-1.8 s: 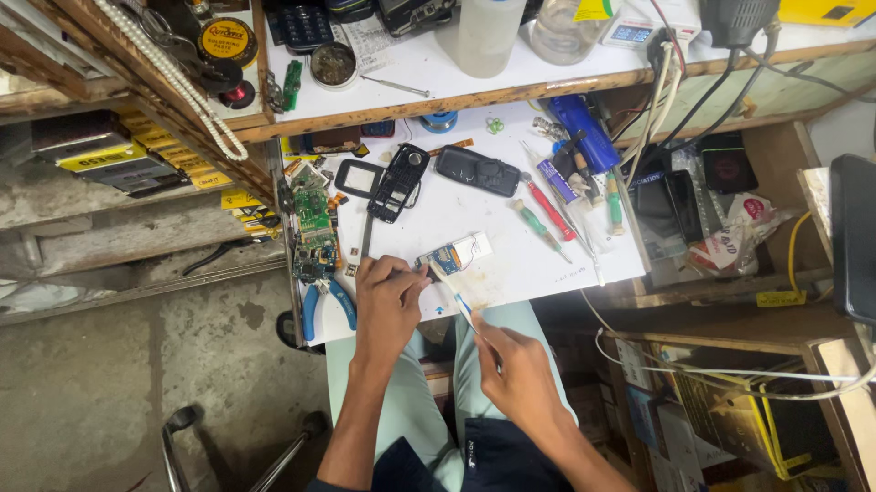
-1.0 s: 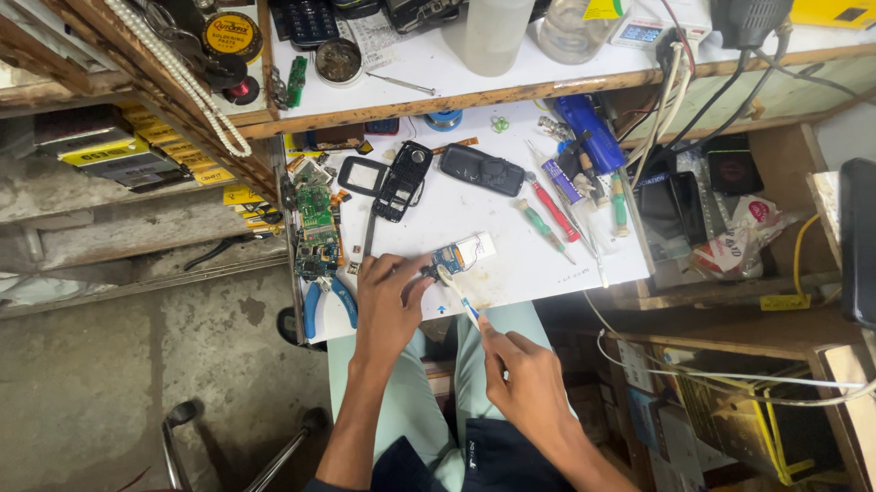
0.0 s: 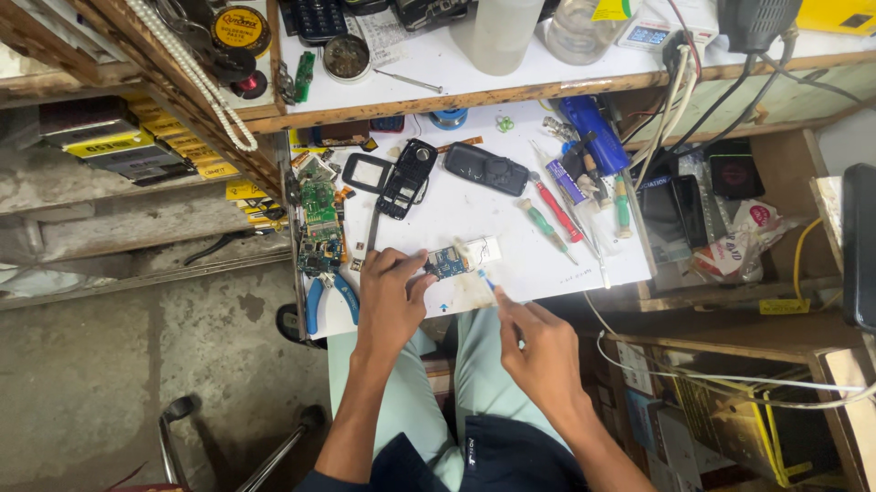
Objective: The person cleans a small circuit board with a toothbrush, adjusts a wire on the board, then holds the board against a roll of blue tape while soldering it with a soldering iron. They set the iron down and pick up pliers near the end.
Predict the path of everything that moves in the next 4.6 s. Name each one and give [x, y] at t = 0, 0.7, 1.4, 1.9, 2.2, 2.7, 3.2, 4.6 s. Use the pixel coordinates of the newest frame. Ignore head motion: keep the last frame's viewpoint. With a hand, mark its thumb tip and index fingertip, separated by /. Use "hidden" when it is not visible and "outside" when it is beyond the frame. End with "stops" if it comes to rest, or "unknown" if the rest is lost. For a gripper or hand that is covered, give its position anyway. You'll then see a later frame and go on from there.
blue and white toothbrush: [493, 287] [516, 279] [520, 278] [530, 276] [530, 280] [519, 281] [510, 292] [505, 288]
small blue circuit board with wired speaker: [449, 261] [443, 266] [421, 245] [439, 254] [462, 254] stops
left hand: [430, 280]/[425, 254] [435, 278]/[432, 252] [421, 256]/[405, 213] [441, 253]/[447, 236] [457, 245]/[463, 229] [427, 268]/[432, 246] [453, 278]/[443, 244] [454, 279]/[448, 252]
right hand: [507, 318]/[500, 289] [523, 308]/[526, 284] [527, 311]/[529, 282] [536, 310]/[537, 282] [536, 312]/[538, 283] [526, 312]/[528, 284] [520, 317]/[519, 288] [520, 319]/[512, 290]

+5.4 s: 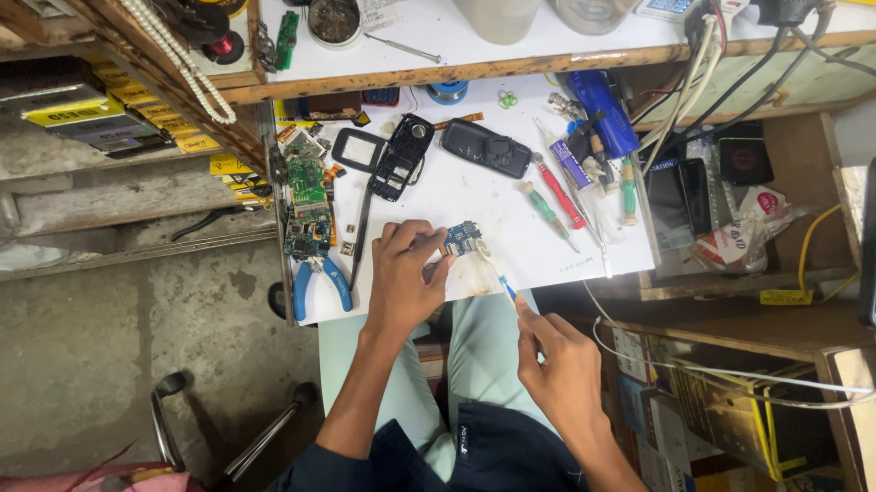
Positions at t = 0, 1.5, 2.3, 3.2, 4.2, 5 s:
blue and white toothbrush: [511, 292] [490, 284] [512, 272] [529, 249] [494, 270] [486, 275]
right hand: [525, 326]/[518, 299] [511, 323]/[499, 290] [529, 298]/[521, 272] [549, 269]/[539, 246] [503, 299]/[500, 268] [498, 308]/[494, 280]

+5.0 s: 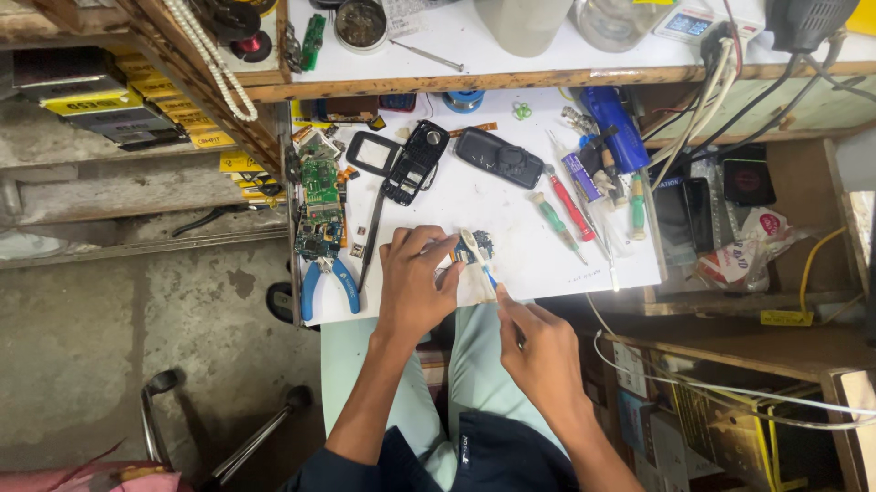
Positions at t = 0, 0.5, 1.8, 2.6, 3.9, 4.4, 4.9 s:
blue and white toothbrush: [493, 283] [487, 278] [491, 306] [524, 304] [533, 302] [534, 297] [534, 294]
right hand: [503, 317]/[500, 288] [498, 312]/[495, 283] [499, 341]/[497, 314] [533, 336]/[537, 313] [538, 332]/[546, 307] stops

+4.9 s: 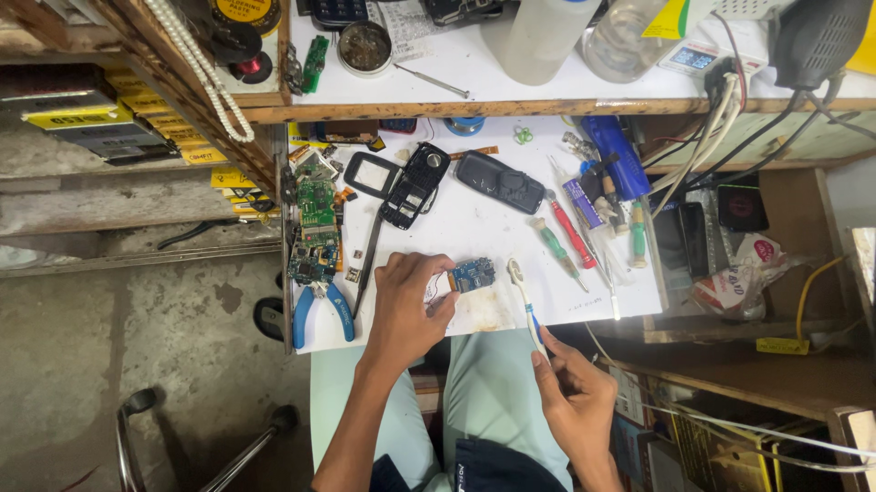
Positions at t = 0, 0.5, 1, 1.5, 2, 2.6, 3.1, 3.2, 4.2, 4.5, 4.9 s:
blue and white toothbrush: [532, 320] [534, 325] [496, 336] [486, 324] [492, 319] [482, 336] [489, 332] [496, 339] [518, 320] [514, 318] [512, 306]
right hand: [536, 358]/[545, 329] [537, 361]/[545, 333] [502, 366]/[508, 343] [498, 355]/[501, 327] [503, 348]/[504, 336] [498, 368]/[493, 345] [503, 366]/[503, 338] [511, 362]/[511, 336] [526, 349]/[528, 325] [522, 347]/[525, 320] [521, 336]/[523, 306]

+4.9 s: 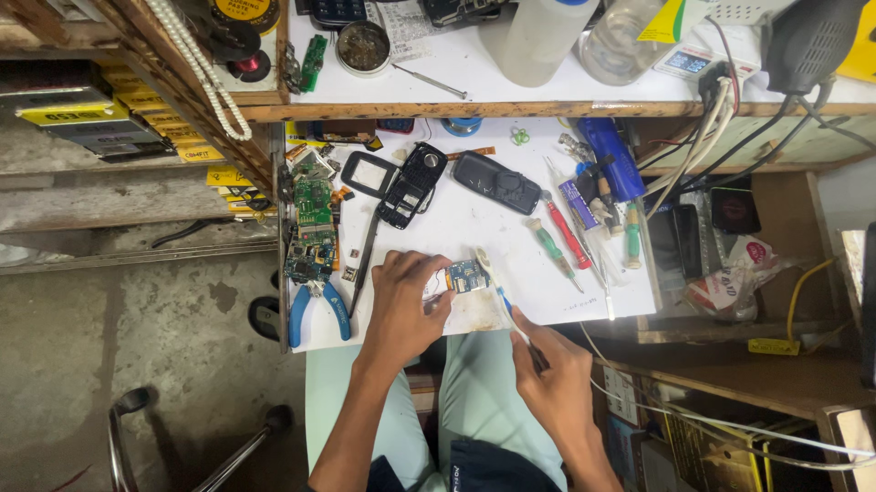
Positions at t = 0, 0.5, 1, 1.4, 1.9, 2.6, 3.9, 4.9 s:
blue and white toothbrush: [508, 306] [492, 334] [491, 341] [480, 321] [489, 350] [482, 328] [552, 345] [539, 343]
small blue circuit board with wired speaker: [468, 275] [469, 274] [470, 274] [471, 275] [471, 275] [472, 274] [471, 275] [425, 258]
left hand: [450, 294]/[448, 264] [449, 297]/[448, 261] [442, 292]/[443, 270] [445, 293]/[446, 272] [445, 292]/[446, 273] [445, 291]/[446, 272] [473, 295]/[465, 263] [442, 252]/[436, 238]
right hand: [516, 336]/[519, 306] [503, 370]/[505, 342] [501, 375]/[503, 349] [488, 353]/[487, 321] [500, 389]/[497, 352] [491, 366]/[489, 335] [556, 387]/[566, 357] [541, 383]/[548, 355]

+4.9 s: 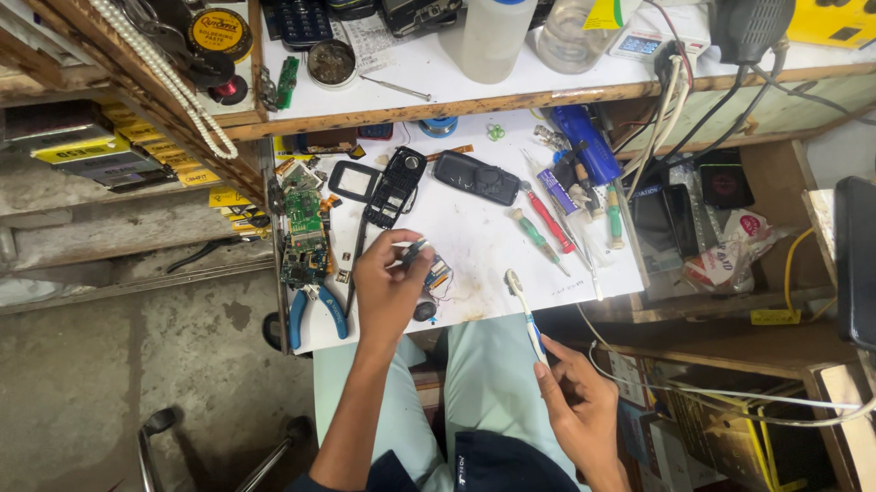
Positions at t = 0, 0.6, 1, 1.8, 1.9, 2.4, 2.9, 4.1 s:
blue and white toothbrush: [534, 329] [543, 325] [526, 327] [468, 305] [473, 312] [474, 305] [464, 323] [559, 266]
small blue circuit board with wired speaker: [415, 256] [430, 266] [430, 274] stops
left hand: [431, 249]/[424, 236] [424, 253]/[412, 255] [423, 285]/[404, 251] [428, 294]/[417, 265] stops
right hand: [538, 368]/[543, 341] [544, 361]/[551, 334] [527, 363]/[534, 335] [474, 334]/[471, 302] [481, 341]/[478, 313] [481, 334]/[478, 304] [480, 354]/[474, 324] [567, 282]/[557, 272]

